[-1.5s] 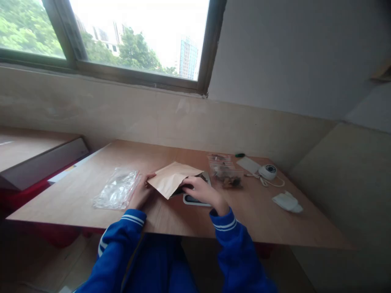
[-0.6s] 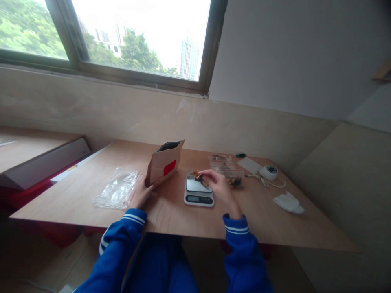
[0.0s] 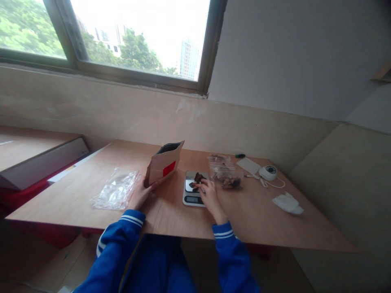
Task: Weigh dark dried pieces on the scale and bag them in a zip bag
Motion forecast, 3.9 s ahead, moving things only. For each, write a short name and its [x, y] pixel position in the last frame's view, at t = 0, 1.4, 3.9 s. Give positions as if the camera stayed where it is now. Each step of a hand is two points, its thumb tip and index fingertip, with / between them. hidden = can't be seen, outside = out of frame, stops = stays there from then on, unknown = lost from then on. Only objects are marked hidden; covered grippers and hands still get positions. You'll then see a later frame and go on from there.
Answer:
brown paper pouch with red label: [164, 166] [165, 167] [170, 182]
right hand: [201, 188]/[195, 186] [221, 203]/[216, 203] [173, 197]/[167, 194]

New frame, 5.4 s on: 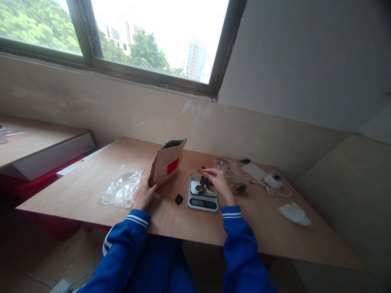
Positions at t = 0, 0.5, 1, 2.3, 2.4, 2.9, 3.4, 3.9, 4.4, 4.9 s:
clear zip bag: hidden hidden hidden hidden hidden hidden hidden [125, 184] [123, 184] [131, 190]
single flat brown dried piece: [179, 199] [179, 199] [179, 199] [173, 200] [171, 201] [218, 206] [223, 208] [233, 215] stops
left hand: [160, 180]/[158, 172] [160, 180]/[157, 170] [161, 180]/[159, 171] [161, 179]/[158, 172] [161, 179]/[159, 171] [161, 178]/[158, 171] [156, 181]/[152, 174] [135, 192]/[129, 191] [132, 192]/[129, 193] [131, 194]/[131, 197]
right hand: [204, 172]/[202, 171] [203, 179]/[195, 182] [215, 176]/[210, 169] [178, 206]/[169, 199] [177, 207]/[167, 200] [222, 205]/[220, 200] [226, 205]/[225, 201] [239, 213]/[237, 209] [235, 215]/[230, 210] [215, 215]/[207, 210]

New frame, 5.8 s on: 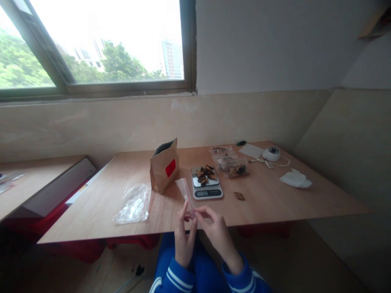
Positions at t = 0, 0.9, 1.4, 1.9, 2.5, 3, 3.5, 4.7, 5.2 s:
clear zip bag: [186, 198] [182, 183] [181, 185] [182, 186] [183, 191] [181, 191] [181, 190] [182, 198] [197, 208]
bunch of dark dried pieces: [206, 174] [206, 174] [204, 175] [203, 174] [195, 175] [202, 172] [203, 174] [185, 204] [198, 213]
left hand: [192, 220]/[185, 203] [180, 190]/[178, 188] [179, 188]/[177, 188] [179, 189]/[178, 189] [180, 191]/[178, 190] [179, 192]/[178, 191] [178, 191]/[178, 190] [169, 193]/[172, 193] [186, 190]/[199, 189]
right hand: [195, 213]/[192, 212] [206, 182]/[207, 174] [206, 183]/[203, 180] [207, 177]/[207, 177] [191, 180]/[189, 177] [202, 170]/[201, 166] [202, 176]/[202, 172] [208, 186]/[205, 182] [213, 189]/[213, 190]

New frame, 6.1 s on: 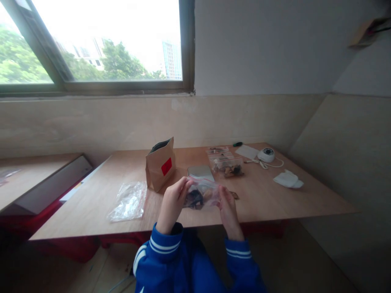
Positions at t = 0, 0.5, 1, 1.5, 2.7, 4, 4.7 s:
clear zip bag: [200, 196] [194, 202] [193, 202] [189, 205] [192, 210] [189, 209] [193, 209]
bunch of dark dried pieces: [197, 199] [191, 206] [190, 206] [188, 204] [190, 216] [186, 214] [192, 212]
left hand: [193, 183]/[194, 188] [173, 189]/[177, 191] [171, 194]/[174, 195] [169, 196]/[171, 199] [172, 199]/[174, 200] [168, 201]/[169, 203] [179, 203]/[178, 203]
right hand: [220, 186]/[216, 187] [214, 190]/[211, 189] [214, 191]/[211, 190] [213, 191]/[211, 192] [207, 193]/[200, 191] [204, 194]/[202, 194] [206, 193]/[204, 193]

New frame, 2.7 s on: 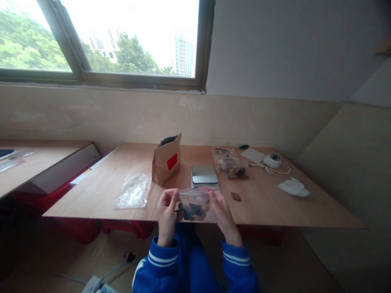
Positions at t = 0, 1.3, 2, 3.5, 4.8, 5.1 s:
left hand: [177, 192]/[178, 194] [173, 195]/[173, 196] [182, 198]/[181, 198] stops
right hand: [211, 191]/[204, 188] [208, 191]/[206, 191] [210, 191]/[208, 191] [205, 194]/[204, 195] [201, 197]/[201, 198] [200, 196]/[199, 198]

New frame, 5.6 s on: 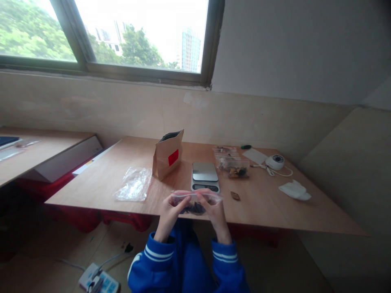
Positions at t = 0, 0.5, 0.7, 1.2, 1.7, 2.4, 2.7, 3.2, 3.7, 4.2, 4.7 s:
clear zip bag: [194, 203] [197, 202] [196, 202] [195, 203] [194, 204] [190, 204] [192, 198] [240, 173] [236, 172] stops
bunch of dark dried pieces: [194, 208] [197, 207] [196, 207] [194, 208] [192, 209] [188, 210] [191, 201] [240, 175] stops
single flat brown dried piece: [235, 196] [235, 196] [235, 196] [235, 196] [235, 196] [235, 196] [235, 196] [235, 196] [235, 196] [237, 194] [211, 173]
left hand: [190, 197]/[191, 195] [193, 197]/[192, 196] [191, 195]/[191, 195] [188, 194]/[188, 194] [178, 190]/[182, 195] [170, 188]/[175, 192] [165, 185]/[175, 183] [160, 188]/[168, 185] [160, 189]/[167, 187] [155, 184]/[149, 178] [164, 173]/[159, 171]
right hand: [198, 194]/[196, 194] [197, 194]/[195, 192] [194, 193]/[193, 194] [199, 191]/[195, 193] [211, 189]/[196, 191] [213, 191]/[196, 193] [204, 193]/[201, 188] [248, 173]/[254, 171] [235, 181]/[243, 174] [236, 197]/[233, 193] [211, 172]/[210, 170]

